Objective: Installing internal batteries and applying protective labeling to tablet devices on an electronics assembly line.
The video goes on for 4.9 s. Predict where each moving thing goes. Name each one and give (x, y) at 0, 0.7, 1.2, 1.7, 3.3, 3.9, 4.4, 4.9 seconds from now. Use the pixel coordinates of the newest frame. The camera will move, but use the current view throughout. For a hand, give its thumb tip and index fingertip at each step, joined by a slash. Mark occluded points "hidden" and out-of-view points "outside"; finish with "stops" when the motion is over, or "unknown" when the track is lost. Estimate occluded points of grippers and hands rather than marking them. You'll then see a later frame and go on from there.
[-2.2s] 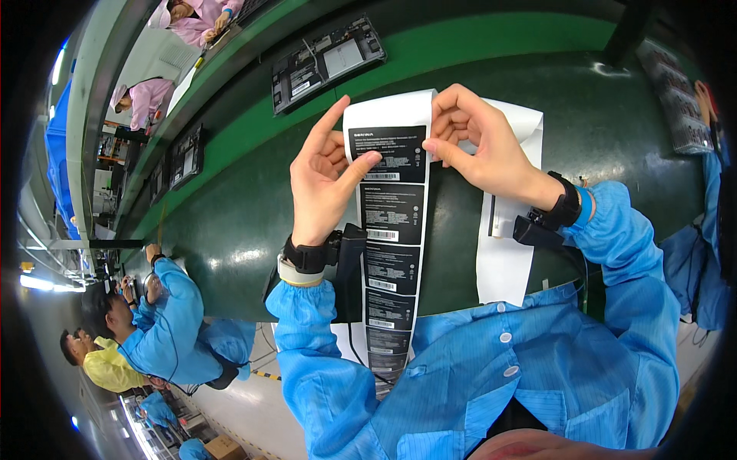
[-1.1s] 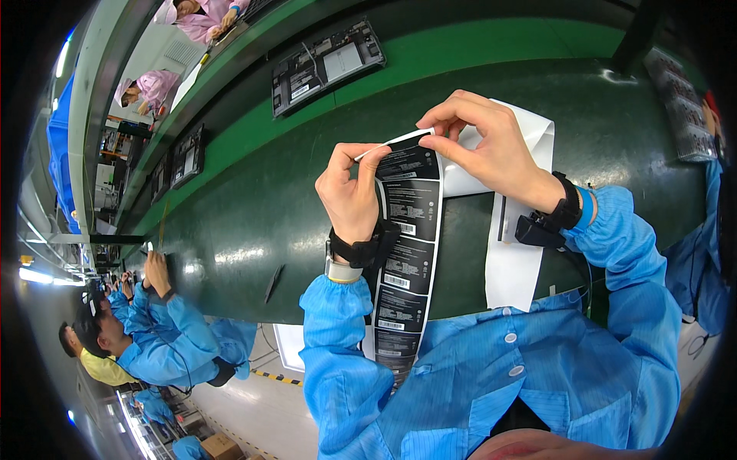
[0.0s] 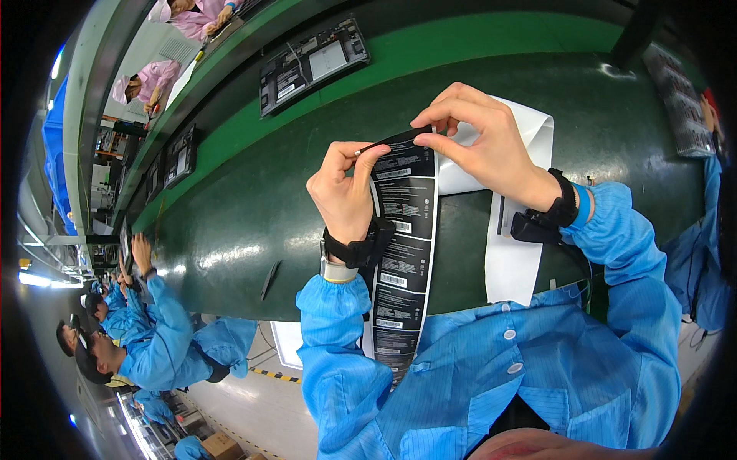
long white backing strip with black labels: (407, 213) (408, 213) (333, 188) (409, 162) stops
black barcode label: (400, 154) (400, 156) (514, 202) (597, 247) (535, 209) (539, 209) (540, 203) (543, 194)
black barcode label: (405, 207) (408, 207) (332, 190) (384, 197) stops
left hand: (374, 146)/(369, 147) (353, 151)/(366, 141) (297, 141)/(298, 129) (459, 251)/(477, 188) (485, 235)/(505, 202) (497, 235)/(509, 202) (483, 227)/(513, 197) (492, 224)/(519, 191)
right hand: (422, 141)/(420, 125) (432, 138)/(437, 129) (546, 109)/(567, 83) (622, 226)/(625, 222) (550, 178)/(556, 179) (553, 177)/(559, 178) (557, 164)/(563, 169) (561, 154)/(567, 132)

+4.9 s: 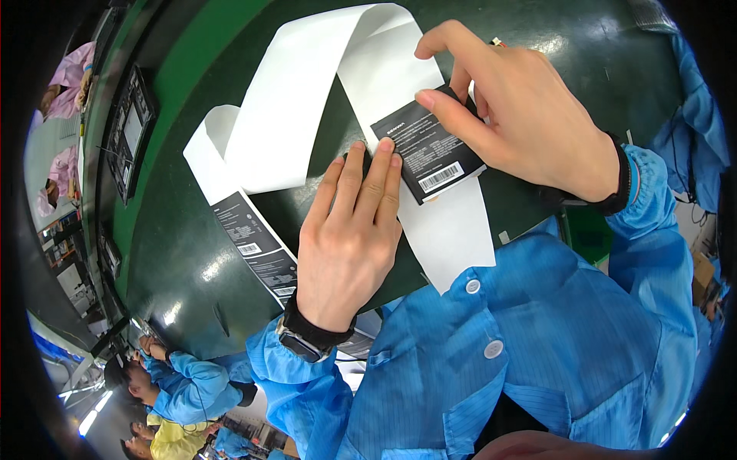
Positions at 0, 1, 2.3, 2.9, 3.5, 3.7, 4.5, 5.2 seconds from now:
black barcode label: (428, 147) (437, 144) (439, 125) (473, 137) (473, 137) (473, 137) hidden hidden
empty white plastic tray: hidden hidden hidden (305, 356) (306, 359) (296, 371) (361, 380) (366, 386)
left hand: (371, 211)/(390, 159) (446, 265)/(428, 165) (517, 254)/(499, 144) (271, 382)/(287, 390) (313, 373)/(324, 374) (296, 394)/(303, 400) (384, 390)/(381, 381) (389, 390)/(391, 381)
right hand: (428, 93)/(427, 55) (513, 174)/(481, 74) (512, 151)/(481, 63) (550, 123)/(530, 61) (561, 103)/(540, 46) unknown

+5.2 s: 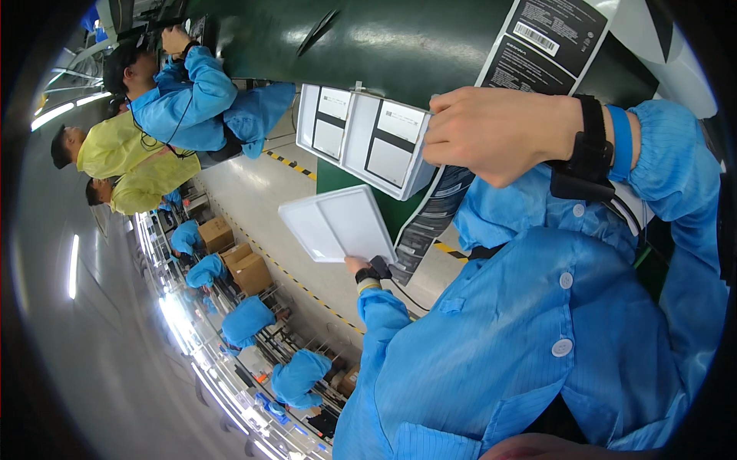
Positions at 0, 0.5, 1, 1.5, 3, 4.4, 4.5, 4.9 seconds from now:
long white backing strip with black labels: (541, 52) (541, 52) (541, 52) (541, 52) (541, 52) (541, 52) (541, 52) outside
flat white battery with black edges: (393, 144) (393, 144) (393, 144) (393, 144) (393, 144) (509, 108) (601, 119) hidden
empty white plastic tray: (339, 227) (355, 232) (352, 230) (347, 216) (343, 198) (386, 201) stops
white plastic tray of batteries: (364, 138) (368, 132) (368, 134) (370, 134) (371, 131) (401, 150) stops
left hand: (348, 250)/(356, 245) (355, 233)/(362, 231) (358, 258)/(363, 262) (356, 241)/(357, 241) (391, 211)/(371, 193) (462, 155)/(455, 77) (519, 148)/(530, 49) (489, 42)/outside
right hand: (473, 155)/(460, 153) (470, 146)/(462, 146) (469, 149)/(461, 149) (469, 152)/(460, 150) (468, 172)/(466, 171) (542, 123)/(523, 49) (618, 132)/(608, 57) unknown

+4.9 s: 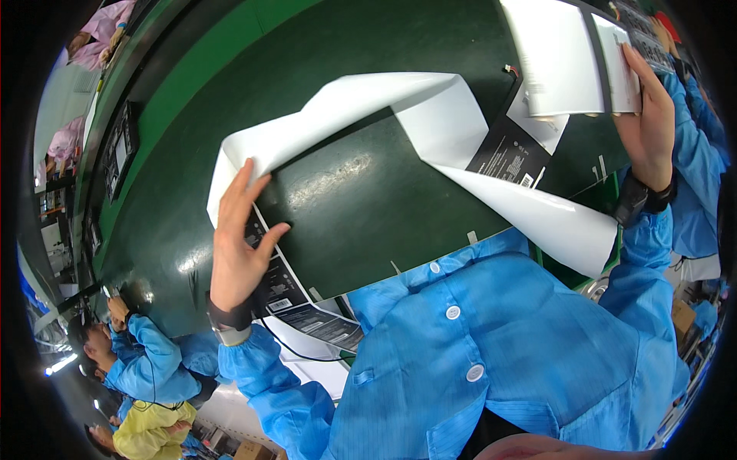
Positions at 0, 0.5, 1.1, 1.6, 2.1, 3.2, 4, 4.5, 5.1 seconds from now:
long white backing strip with black labels: (248, 155) (199, 163) (205, 159) (233, 195) (249, 221) (252, 300) (205, 287) (274, 243) (220, 175)
black barcode label: hidden hidden hidden hidden (252, 233) (226, 268) (163, 225) (236, 185) outside
flat white battery with black edges: (582, 60) (508, 117) (464, 84) (429, 110) stops
left hand: (279, 229)/(268, 178) (233, 198)/(207, 166) (229, 186)/(209, 163) (247, 186)/(233, 140) (223, 182)/(199, 155) (227, 236)/(212, 228) (165, 208)/(147, 211) (206, 211)/(208, 173) (175, 168)/(179, 143)
right hand: (630, 59)/(605, 40) (555, 86)/(538, 78) (513, 44)/(494, 43) (430, 151)/(421, 112) (339, 282)/(308, 267) (242, 235)/(225, 217) (179, 186)/(162, 158) (273, 130)/(266, 119) outside

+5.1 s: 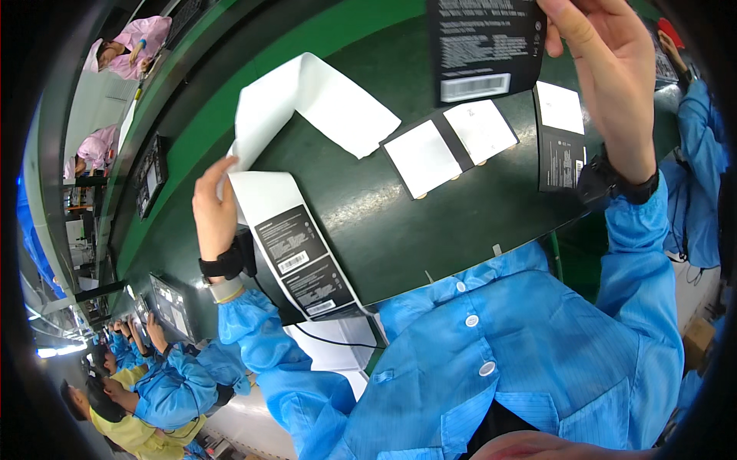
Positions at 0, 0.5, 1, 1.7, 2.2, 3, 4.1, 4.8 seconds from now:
long white backing strip with black labels: (265, 190) (243, 183) stops
black barcode label: (486, 46) (607, 164) (439, 163) (441, 164) (435, 162) stops
left hand: (222, 180)/(227, 157) (355, 193)/(371, 169) (360, 214)/(373, 191) (381, 214)/(397, 178) (389, 209)/(389, 177) (385, 211)/(403, 171) (385, 216)/(401, 174) (416, 241)/(418, 171)
right hand: outside (564, 101)/(567, 91) (448, 132)/(453, 131) (449, 124)/(455, 124) (445, 129)/(453, 129) (446, 126)/(453, 126) (462, 85)/(462, 91) (494, 173)/(458, 112)

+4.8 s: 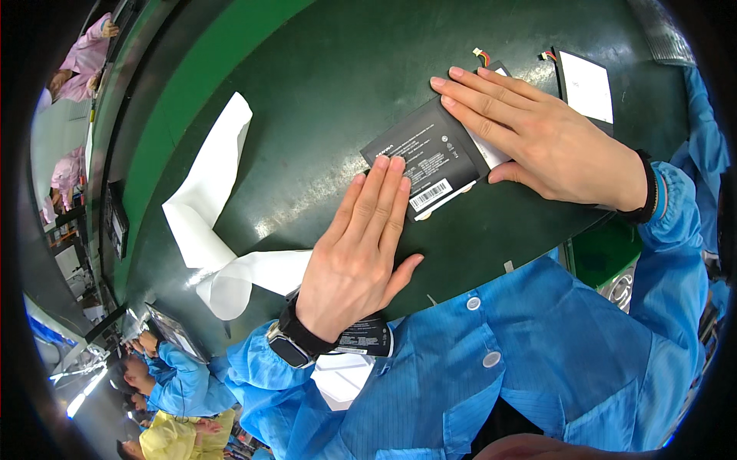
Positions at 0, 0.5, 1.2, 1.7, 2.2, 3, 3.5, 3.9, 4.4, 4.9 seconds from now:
black barcode label: (421, 161) (419, 164) (399, 149) (400, 156) (403, 163) (405, 166) (403, 167) (405, 160) (396, 158) (390, 154)
left hand: (408, 259)/(403, 179) (389, 242)/(386, 162) (407, 202)/(408, 184) (407, 220)/(397, 183) (399, 214)/(391, 210) (392, 248)/(398, 185) (401, 265)/(402, 189) (446, 264)/(439, 173) (429, 252)/(412, 147) (467, 272)/(446, 165)
right hand: (499, 171)/(451, 99) (495, 167)/(445, 97) (469, 173)/(433, 116) (452, 164)/(445, 156) (465, 173)/(441, 153) (480, 184)/(432, 130) (479, 176)/(425, 125) (480, 153)/(411, 118) (482, 147)/(430, 91) (475, 150)/(420, 93)

